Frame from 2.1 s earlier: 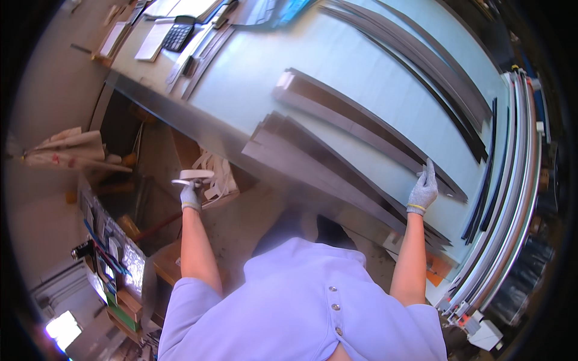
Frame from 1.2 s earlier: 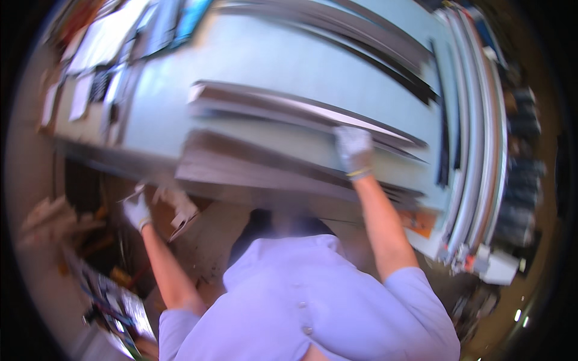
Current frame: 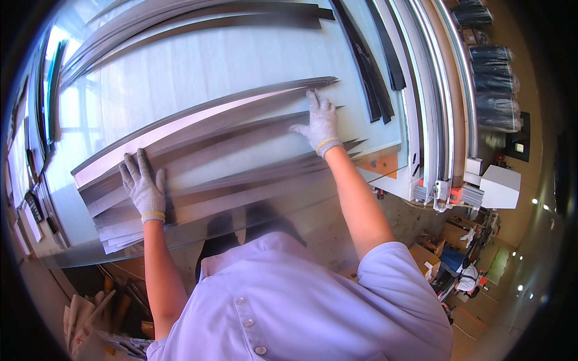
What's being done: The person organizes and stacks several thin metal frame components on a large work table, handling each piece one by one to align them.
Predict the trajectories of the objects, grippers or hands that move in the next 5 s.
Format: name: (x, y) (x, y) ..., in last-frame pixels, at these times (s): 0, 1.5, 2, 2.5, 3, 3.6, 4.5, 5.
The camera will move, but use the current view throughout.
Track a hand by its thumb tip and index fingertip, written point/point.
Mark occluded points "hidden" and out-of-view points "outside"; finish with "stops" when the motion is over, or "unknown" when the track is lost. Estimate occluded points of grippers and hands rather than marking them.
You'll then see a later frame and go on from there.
white tapered paper strip: (176, 126) (176, 126) (176, 126) (181, 126) (182, 127) (181, 126) (177, 130) (78, 233)
dark tapered metal strip: (206, 156) (219, 188) (222, 184) stops
right hand: (292, 129)/(312, 93) (280, 189)/(276, 169) (297, 138)/(301, 117) (311, 92)/(315, 89) (311, 92)/(313, 88) (286, 94)/(289, 91) (259, 111)/(259, 103) (262, 106)/(264, 100)

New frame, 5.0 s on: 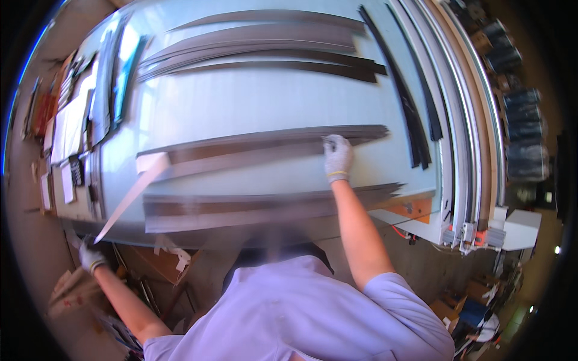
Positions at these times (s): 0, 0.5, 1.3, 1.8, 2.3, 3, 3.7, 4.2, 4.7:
white tapered paper strip: (125, 204) (123, 259) (132, 241) hidden hidden hidden hidden hidden hidden
white tapered paper strip: hidden hidden (240, 145) (240, 145) (256, 149) (254, 149) (244, 153) stops
dark tapered metal strip: (257, 150) (257, 150) (240, 167) (283, 204) stops
left hand: (92, 232)/(94, 228) (123, 266)/(125, 265) (127, 254)/(119, 252) (201, 191)/(187, 172) (266, 179)/(264, 151) (265, 179)/(265, 151) (294, 156)/(291, 139) (322, 155)/(322, 140) (318, 143)/(319, 140)
right hand: (333, 144)/(335, 139) (300, 141)/(296, 129) (274, 184)/(266, 176) (333, 182)/(336, 170) (375, 149)/(378, 147) (357, 145)/(360, 144) (322, 146)/(324, 145) (347, 143)/(348, 144) (350, 143)/(348, 142)

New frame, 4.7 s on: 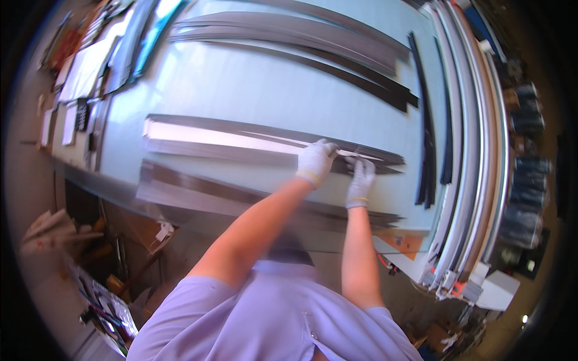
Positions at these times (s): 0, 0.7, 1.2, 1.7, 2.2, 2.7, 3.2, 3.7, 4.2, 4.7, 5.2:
white tapered paper strip: (248, 143) (81, 194) (139, 225) hidden hidden hidden hidden hidden hidden hidden hidden
white tapered paper strip: hidden (245, 130) (245, 130) (245, 130) (245, 130) (271, 139) (268, 140) (266, 138) (255, 138) (242, 144) (110, 229)
dark tapered metal strip: (269, 153) (265, 125) (263, 128) (262, 156) (270, 198) stops
left hand: (329, 152)/(331, 150) (89, 236)/(91, 232) (130, 230)/(132, 229) (111, 190)/(98, 190) (264, 174)/(262, 144) (290, 176)/(300, 147) (291, 175)/(301, 147) (291, 176)/(300, 148) (306, 158)/(310, 141) (229, 149)/(230, 154) (119, 245)/(119, 245)
right hand: (360, 160)/(358, 158) (361, 149)/(365, 137) (281, 167)/(278, 146) (279, 183)/(275, 176) (355, 181)/(360, 175) (384, 167)/(385, 165) (378, 162)/(380, 161) (362, 160)/(366, 157) (327, 153)/(329, 151) (325, 154)/(326, 153) (327, 148)/(329, 143)

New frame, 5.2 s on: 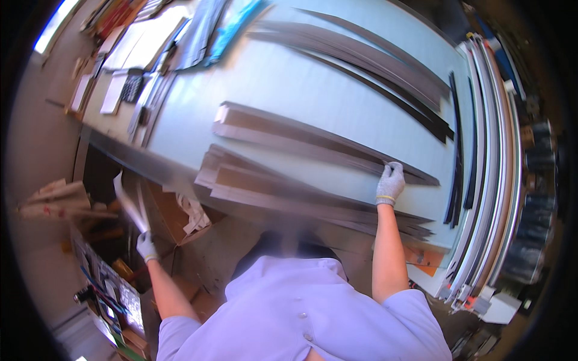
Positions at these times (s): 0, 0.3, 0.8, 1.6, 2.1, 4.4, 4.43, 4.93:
white tapered paper strip: (134, 213) (139, 205) (129, 187) hidden hidden hidden hidden hidden
white tapered paper strip: hidden hidden (310, 143) (310, 143) (310, 143) (317, 154) stops
dark tapered metal strip: (316, 140) (316, 140) (313, 141) (308, 199) (307, 212) stops
left hand: (144, 232)/(145, 231) (137, 215)/(139, 215) (106, 194)/(110, 194) (149, 189)/(138, 192) (322, 173)/(327, 147) unknown
right hand: (384, 166)/(386, 162) (349, 158)/(350, 142) (345, 166)/(345, 160) (330, 218)/(331, 204) (413, 196)/(417, 193) (419, 191)/(419, 190) stops

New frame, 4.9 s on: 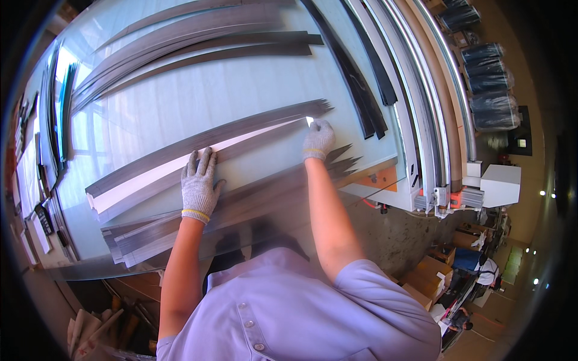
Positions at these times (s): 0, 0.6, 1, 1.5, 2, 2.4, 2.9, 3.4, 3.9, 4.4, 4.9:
white tapered paper strip: (188, 159) (187, 159) (183, 163) (185, 163) (179, 165) (93, 265) (101, 218) (115, 176) (125, 279) hidden hidden
dark tapered metal strip: (220, 154) (220, 154) (220, 154) (220, 154) (220, 154) (220, 154) (220, 154) (193, 146) (204, 164) (222, 196) (222, 196)
left hand: (220, 182)/(213, 153) (220, 182)/(213, 153) (218, 179)/(213, 152) (235, 149)/(232, 135) (208, 155)/(211, 155) (84, 328)/(81, 322) (100, 280)/(101, 277) (91, 214)/(93, 212) (118, 284)/(120, 283) (106, 269)/(102, 272) (186, 189)/(173, 163)
right hand: (314, 124)/(314, 121) (295, 123)/(298, 122) (255, 133)/(255, 132) (276, 129)/(277, 127) (279, 124)/(278, 125) (284, 123)/(280, 110) (180, 187)/(163, 166) (173, 182)/(164, 175) (173, 205)/(162, 199) (207, 203)/(193, 194) (307, 130)/(310, 127)

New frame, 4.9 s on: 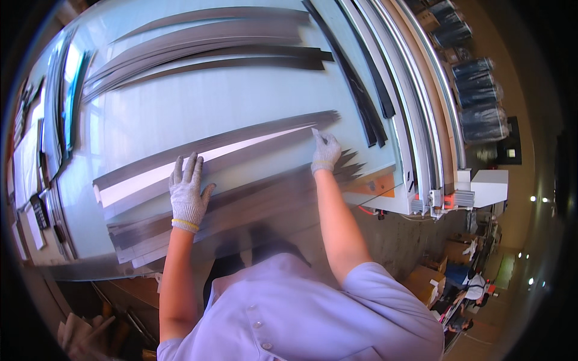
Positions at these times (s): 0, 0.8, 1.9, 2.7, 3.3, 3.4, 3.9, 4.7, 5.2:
white tapered paper strip: (199, 159) (199, 159) (186, 166) (89, 260) (128, 281) (139, 287) (127, 281) hidden hidden
dark tapered metal strip: (221, 159) (221, 159) (221, 159) (221, 159) (221, 159) (197, 135) (201, 157) (227, 197) (223, 200)
left hand: (205, 187)/(195, 159) (211, 183)/(204, 155) (227, 157)/(223, 142) (79, 300)/(80, 299) (134, 296)/(138, 294) (133, 297)/(136, 294) (115, 283)/(114, 298) (210, 234)/(185, 210) (149, 237)/(123, 230)
right hand: (317, 137)/(319, 135) (315, 128)/(317, 127) (251, 144)/(253, 140) (254, 142)/(256, 140) (198, 167)/(188, 150) (200, 168)/(191, 150) (205, 187)/(195, 183) (249, 180)/(256, 155) (250, 181)/(260, 156)

